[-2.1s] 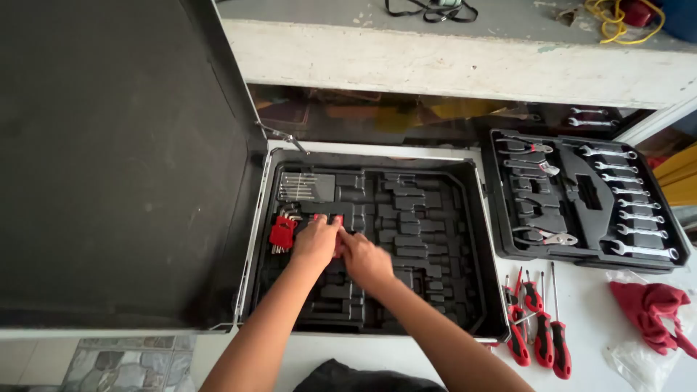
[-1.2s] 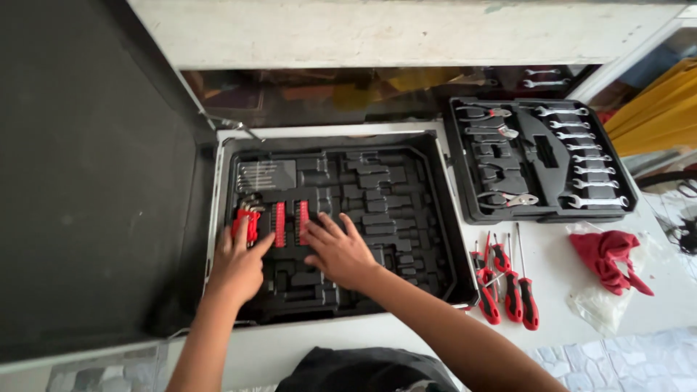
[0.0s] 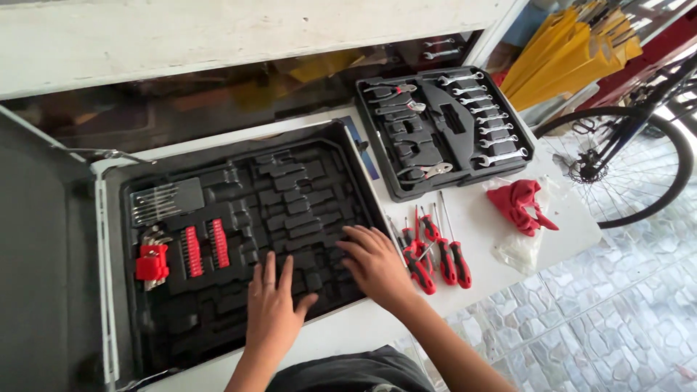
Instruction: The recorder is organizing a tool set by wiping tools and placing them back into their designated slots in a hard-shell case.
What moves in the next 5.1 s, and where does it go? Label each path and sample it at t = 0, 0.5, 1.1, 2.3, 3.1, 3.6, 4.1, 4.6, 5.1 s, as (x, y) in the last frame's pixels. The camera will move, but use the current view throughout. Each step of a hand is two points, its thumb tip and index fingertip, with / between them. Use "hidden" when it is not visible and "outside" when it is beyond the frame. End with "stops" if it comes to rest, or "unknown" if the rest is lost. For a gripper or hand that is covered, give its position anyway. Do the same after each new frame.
long red and black screwdriver: (454, 243) (454, 243) (460, 245) (470, 232) (338, 219) (369, 223) (383, 217) (407, 221) (441, 227)
open black hard-shell tool case: (245, 248) (263, 239) stops
left hand: (314, 295)/(288, 254) (311, 282)/(293, 252) (307, 277)/(294, 252) (311, 275)/(294, 257) (272, 209)/(276, 200) (300, 208)/(305, 204) (305, 206)/(309, 201) (330, 188)/(338, 191) (397, 188)/(405, 198)
right hand: (344, 265)/(340, 245) (455, 272)/(469, 252) (456, 275)/(463, 277) (472, 234)/(460, 241) (371, 220)/(358, 225) (402, 219)/(386, 235) (409, 242)/(403, 223) (423, 261)/(422, 237) (449, 257)/(429, 253)

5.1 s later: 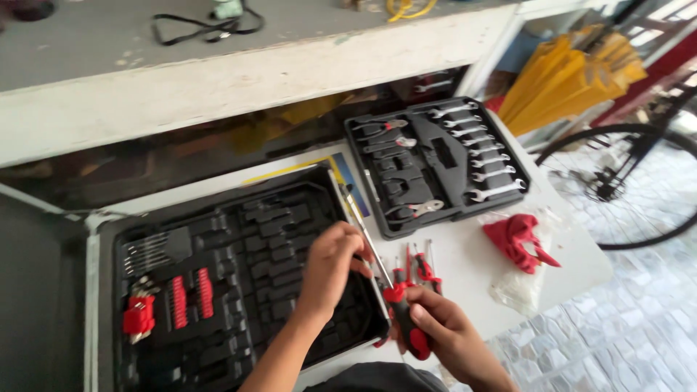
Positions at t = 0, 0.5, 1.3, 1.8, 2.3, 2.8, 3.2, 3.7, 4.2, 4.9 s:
long red and black screwdriver: (390, 285) (430, 251) (383, 245) (405, 253) (403, 254) (414, 249) (422, 248) (403, 247) (413, 248) (427, 263)
red cloth: (516, 240) (516, 240) (532, 229) (431, 248) (428, 246) (435, 268) (444, 267) (422, 273) (442, 273) (468, 270)
left hand: (356, 238)/(366, 248) (435, 247)/(445, 257) (386, 239)/(398, 249) (411, 255)/(418, 269) (407, 255)/(413, 263) (414, 253)/(421, 266) (424, 255)/(428, 262) (405, 259)/(406, 258) (416, 257)/(416, 257) (426, 268)/(435, 284)
right hand: (414, 309)/(397, 303) (441, 266)/(431, 270) (591, 210)/(577, 217) (424, 211)/(427, 199) (428, 212)/(425, 202) (430, 234)/(430, 229) (449, 214)/(438, 211) (427, 211)/(413, 214) (441, 212)/(435, 206) (499, 210)/(499, 223)

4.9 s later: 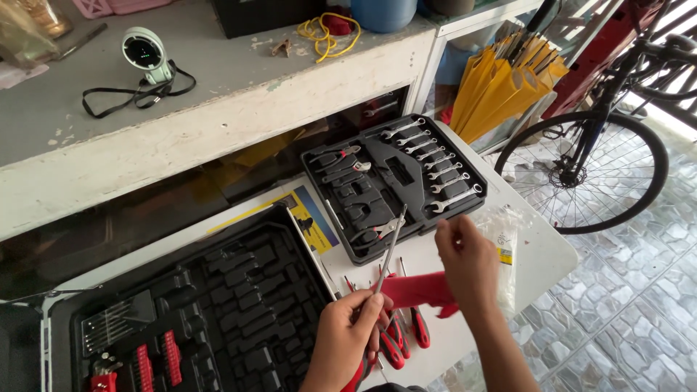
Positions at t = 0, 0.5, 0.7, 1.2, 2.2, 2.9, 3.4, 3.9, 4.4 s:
long red and black screwdriver: (378, 292) (385, 292) (378, 295) (354, 286) (354, 296) (341, 285) (330, 290) (336, 291) (329, 296)
red cloth: (419, 291) (413, 293) (410, 289) (407, 285) (397, 266) (386, 276) (377, 273) (383, 260) (470, 254)
left hand: (377, 297)/(390, 311) (387, 303)/(395, 307) (381, 303)/(381, 302) (354, 297)/(354, 288) (353, 300)/(368, 310) (343, 290)/(343, 289) (324, 287)/(339, 293) (329, 288)/(342, 293) (321, 286)/(339, 290)
right hand: (441, 224)/(445, 236) (416, 230)/(408, 239) (416, 225)/(401, 233) (397, 223)/(393, 212) (398, 202)/(384, 201) (379, 197)/(379, 221) (361, 198)/(369, 219) (381, 193)/(381, 210) (476, 181)/(452, 205)

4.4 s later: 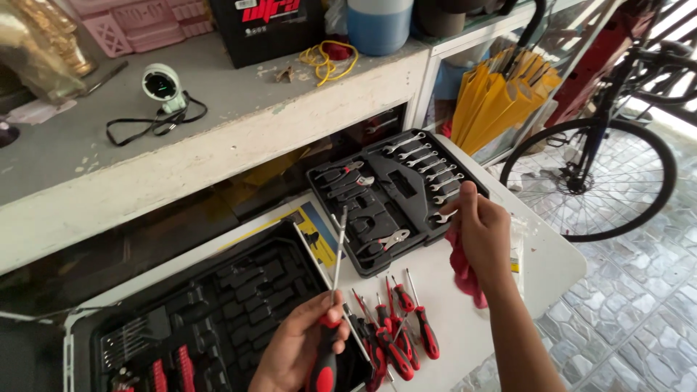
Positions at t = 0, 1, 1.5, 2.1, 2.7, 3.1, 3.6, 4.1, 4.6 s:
long red and black screwdriver: (332, 305) (365, 301) (373, 297) (364, 300) (387, 312) (368, 300) (356, 287) (343, 270) (358, 272)
red cloth: (464, 261) (375, 260) (373, 247) (436, 229) (391, 257) (384, 272) (360, 241) (366, 231) (372, 231)
left hand: (324, 296)/(341, 299) (363, 298)/(374, 316) (368, 291)/(381, 306) (359, 292)/(372, 306) (385, 295)/(394, 314) (368, 281)/(380, 297) (351, 277)/(361, 289) (344, 255)/(356, 261) (363, 264)/(355, 266)
right hand: (465, 191)/(445, 215) (382, 223)/(367, 233) (385, 219)/(368, 231) (467, 199)/(448, 202) (405, 256)/(400, 244) (378, 251)/(373, 250) (372, 225)/(366, 222) (382, 213)/(369, 213) (381, 202)/(370, 214)

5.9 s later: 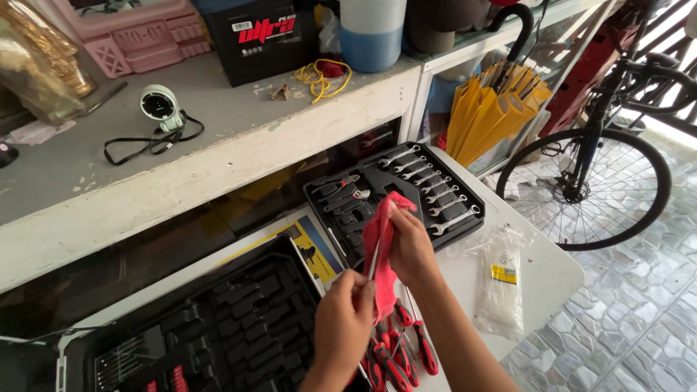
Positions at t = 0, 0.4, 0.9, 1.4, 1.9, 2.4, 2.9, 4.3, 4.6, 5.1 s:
long red and black screwdriver: (368, 285) (370, 298) (371, 291) (374, 275) (369, 278) (343, 287) (356, 297) (326, 302) (311, 309) (314, 308)
red cloth: (382, 250) (393, 248) (388, 234) (401, 227) (392, 234) (370, 233) (378, 251) (341, 252) (336, 260) (322, 262)
left hand: (371, 283)/(365, 288) (374, 283)/(376, 293) (368, 280)/(376, 291) (353, 282)/(375, 302) (351, 289)/(368, 311) (322, 303)/(349, 319) (348, 309)/(353, 304) (314, 338)/(328, 344) (314, 321)/(315, 318) (304, 304)/(333, 313)
right hand: (395, 208)/(387, 209) (406, 203)/(395, 206) (404, 200)/(398, 196) (424, 192)/(417, 186) (412, 204)/(399, 200) (395, 213)/(382, 213) (393, 206)/(380, 210) (346, 216)/(339, 217) (333, 222)/(329, 226) (318, 219)/(316, 220)

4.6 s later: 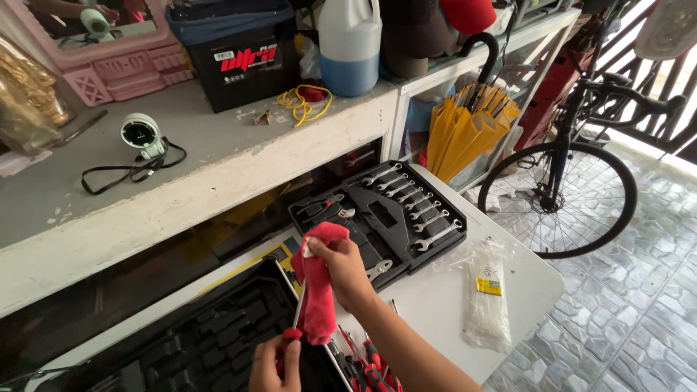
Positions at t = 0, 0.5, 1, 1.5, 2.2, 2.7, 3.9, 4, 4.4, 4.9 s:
long red and black screwdriver: (294, 329) (297, 328) (288, 309) (299, 327) (253, 345) (232, 340) (216, 303) (216, 303) (209, 309) (207, 308)
red cloth: (318, 278) (304, 280) (306, 280) (360, 260) (419, 290) stops
left hand: (297, 341)/(299, 338) (286, 324)/(316, 332) (273, 301)/(300, 313) (296, 311)/(302, 324) (245, 335)/(248, 333) (182, 366)/(178, 365) (164, 340)/(157, 335) (166, 340)/(161, 335) (155, 343)/(151, 339) (148, 359)/(152, 339)
right hand: (314, 240)/(311, 243) (300, 238)/(297, 239) (299, 227)/(296, 232) (377, 202)/(376, 212) (282, 368)/(273, 331) (270, 336)/(256, 316) (251, 286)/(244, 275) (253, 287)/(245, 275) (247, 292)/(239, 282) (256, 287)/(238, 283)

